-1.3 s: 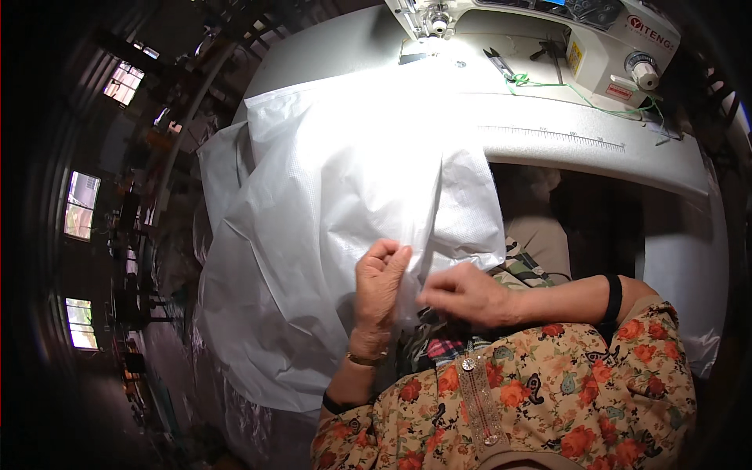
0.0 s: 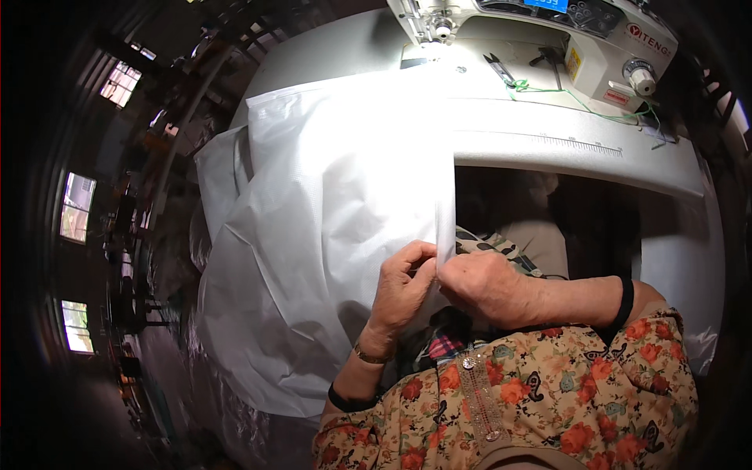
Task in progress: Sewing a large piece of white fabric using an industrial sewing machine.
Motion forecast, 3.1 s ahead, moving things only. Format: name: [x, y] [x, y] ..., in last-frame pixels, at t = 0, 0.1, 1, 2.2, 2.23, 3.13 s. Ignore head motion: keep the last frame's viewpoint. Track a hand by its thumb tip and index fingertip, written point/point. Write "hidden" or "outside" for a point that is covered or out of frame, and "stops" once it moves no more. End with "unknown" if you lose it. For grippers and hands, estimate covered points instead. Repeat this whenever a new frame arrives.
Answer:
large white fabric: [329, 233] [326, 233] [308, 214] [305, 219] [306, 219] [315, 219]
left hand: [435, 260]/[438, 260] [429, 260]/[431, 260] [392, 266]/[390, 267] [387, 244]/[382, 237] [386, 246]/[381, 237] [416, 242]/[423, 234]
right hand: [448, 291]/[452, 282] [445, 299]/[448, 290] [408, 259]/[408, 248] [421, 154]/[425, 142] [421, 151]/[425, 138] [428, 102]/[428, 80]

